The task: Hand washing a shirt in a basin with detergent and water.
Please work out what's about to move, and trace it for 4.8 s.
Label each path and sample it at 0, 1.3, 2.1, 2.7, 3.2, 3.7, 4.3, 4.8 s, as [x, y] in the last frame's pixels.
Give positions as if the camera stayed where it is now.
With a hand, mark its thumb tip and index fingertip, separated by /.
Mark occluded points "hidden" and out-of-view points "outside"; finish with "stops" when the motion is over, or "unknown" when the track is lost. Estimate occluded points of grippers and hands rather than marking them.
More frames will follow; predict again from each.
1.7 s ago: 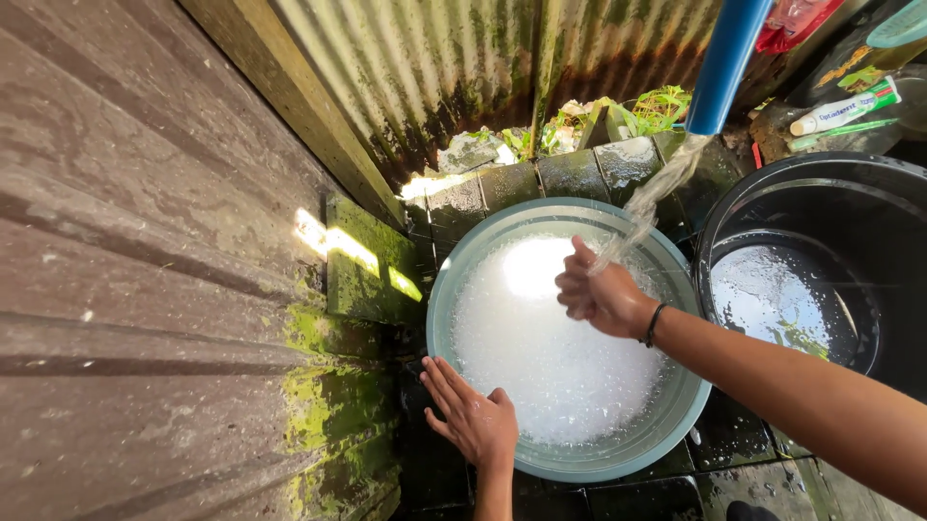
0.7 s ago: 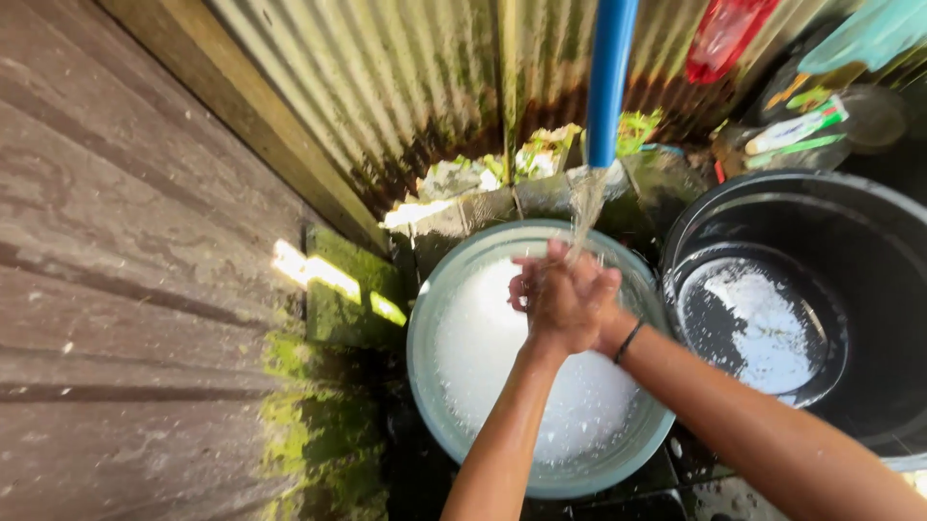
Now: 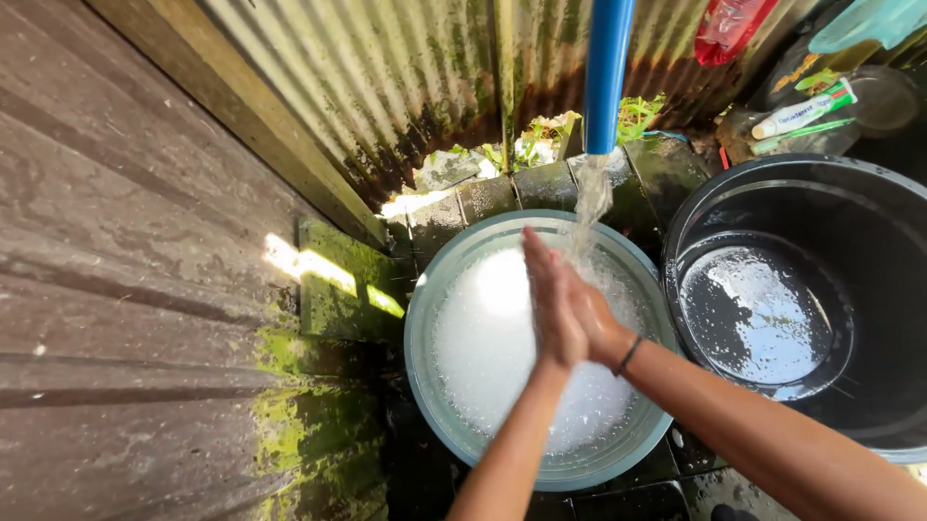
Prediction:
left hand: [548, 265]/[524, 229] [560, 255]/[533, 225] [517, 261]/[566, 255] [500, 275]/[550, 270] [498, 283]/[544, 279] [490, 385]/[476, 366] [462, 409]/[417, 396] [501, 361]/[482, 348]
right hand: [547, 272]/[536, 235] [564, 237]/[524, 229] [581, 250]/[578, 269] [549, 256]/[557, 288] [543, 275]/[555, 297] [647, 309]/[635, 287] [658, 379]/[677, 380] [622, 340]/[630, 347]

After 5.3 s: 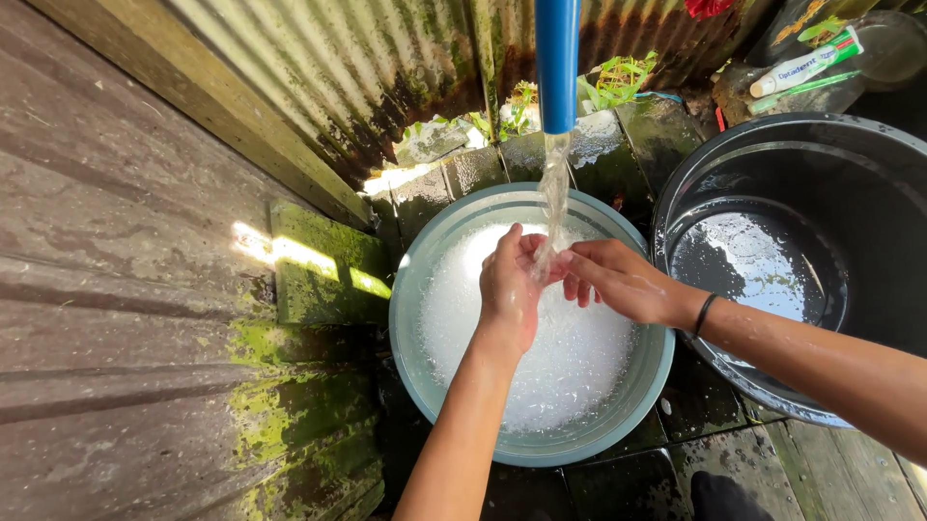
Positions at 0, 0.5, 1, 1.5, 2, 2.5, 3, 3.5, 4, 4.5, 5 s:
left hand: [515, 229]/[544, 244] [513, 246]/[539, 262] [513, 248]/[543, 265] [514, 262]/[539, 279] [505, 264]/[530, 278] [504, 264]/[529, 277] [507, 264]/[532, 260] [515, 265]/[533, 275] [513, 266]/[535, 277] [515, 264]/[542, 270] [510, 266]/[537, 278]
right hand: [566, 258]/[566, 288] [558, 261]/[560, 296] [551, 265]/[556, 296] [551, 270]/[557, 302] [553, 267]/[564, 297] [549, 246]/[554, 274] [503, 256]/[532, 261] [515, 266]/[527, 267] [518, 273]/[528, 282] [537, 243]/[537, 276] [537, 240]/[544, 279]

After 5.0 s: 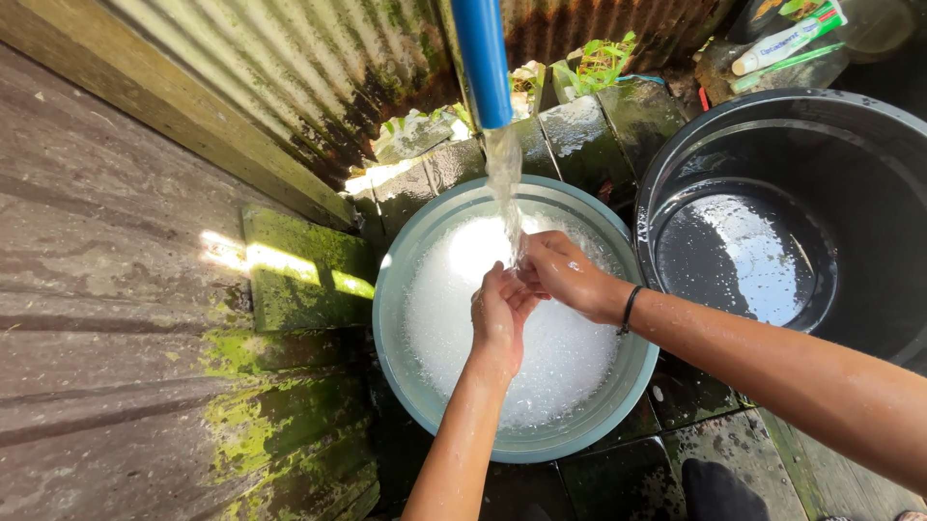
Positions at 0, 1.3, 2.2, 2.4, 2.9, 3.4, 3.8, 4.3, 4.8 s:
right hand: [521, 235]/[530, 275] outside/[875, 277] outside outside [585, 256]/[572, 274] [524, 239]/[499, 219] [509, 276]/[488, 261] [551, 302]/[546, 279] [567, 294]/[593, 288]

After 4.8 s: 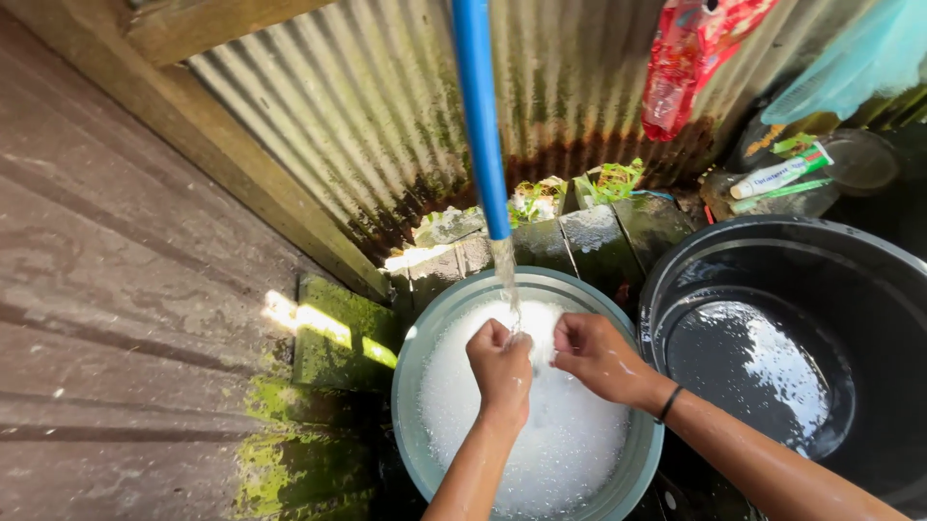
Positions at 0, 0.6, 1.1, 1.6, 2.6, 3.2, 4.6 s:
left hand: [529, 335]/[512, 345] [499, 419]/[480, 420] [467, 431]/[424, 389] [465, 440]/[431, 393] [464, 443]/[426, 392] [463, 439]/[419, 393] [462, 438]/[418, 396]
right hand: [555, 353]/[576, 349] [594, 416]/[599, 399] [573, 420]/[561, 398] [539, 409]/[533, 403] [541, 392]/[541, 377] [508, 360]/[502, 374] [492, 333]/[505, 341]

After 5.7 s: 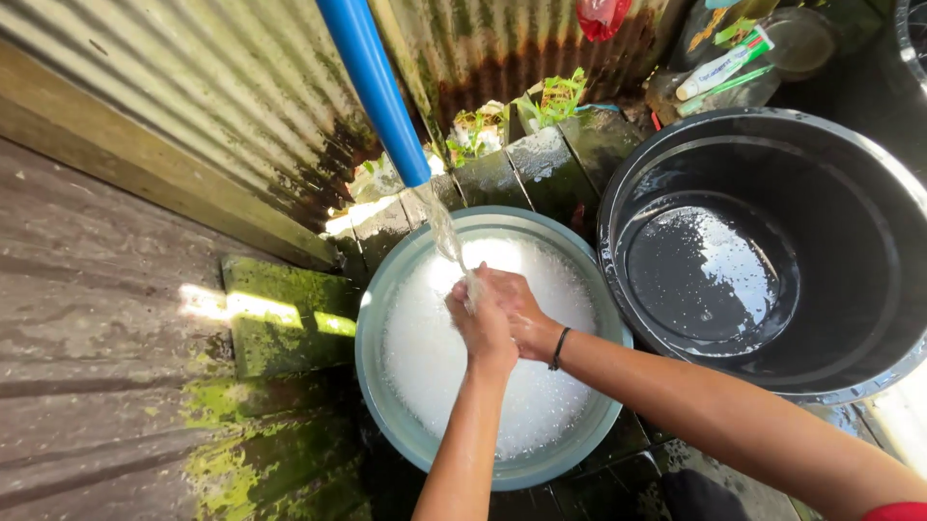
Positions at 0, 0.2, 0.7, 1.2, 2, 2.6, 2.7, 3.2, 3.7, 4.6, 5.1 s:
grey-green plastic basin: [492, 347] [492, 347] [492, 347] [492, 347] [492, 347] [492, 347] [492, 347] [492, 347] [492, 347] [507, 349] [473, 393]
left hand: [490, 269]/[499, 274] [455, 278]/[480, 283] [470, 298]/[505, 300] [455, 296]/[485, 296] [418, 415]/[392, 407] [445, 264]/[458, 259] [393, 231]/[391, 219] unknown
right hand: [475, 296]/[471, 295] [484, 310]/[483, 295] [512, 289]/[499, 302] [513, 276]/[499, 296] [588, 337]/[595, 317] [491, 233]/[488, 264] [513, 149]/[517, 170] unknown

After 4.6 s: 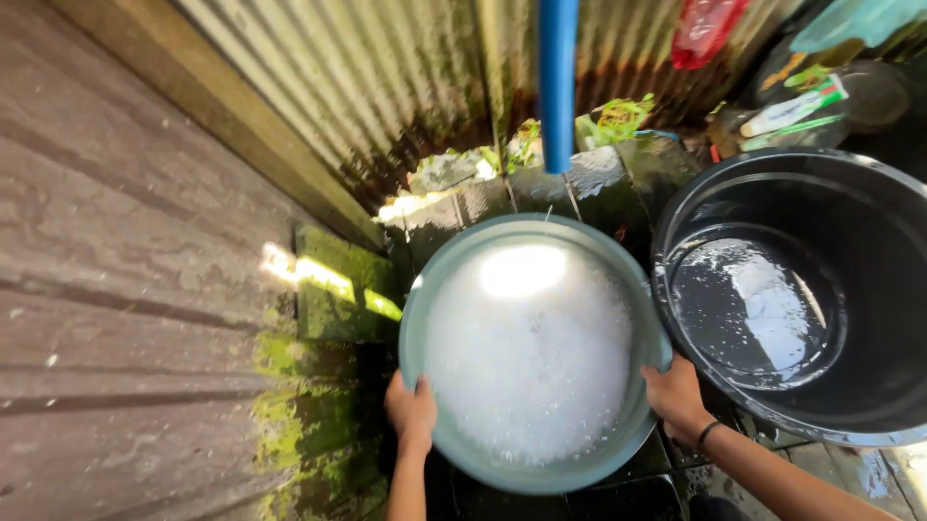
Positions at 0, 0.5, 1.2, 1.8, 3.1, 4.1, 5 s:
grey-green plastic basin: [535, 355] [502, 394] [759, 338] outside outside outside hidden
empty black plastic basin: [801, 297] [801, 297] [801, 297] [801, 297] [801, 297] [664, 303] [606, 339]
left hand: [423, 383]/[416, 377] [374, 452]/[366, 449] [504, 323]/[497, 308] outside outside [523, 342]/[492, 328] unknown
right hand: [641, 366]/[642, 356] [640, 399]/[636, 381] outside outside outside [785, 314]/[814, 287] [544, 216]/[506, 262]

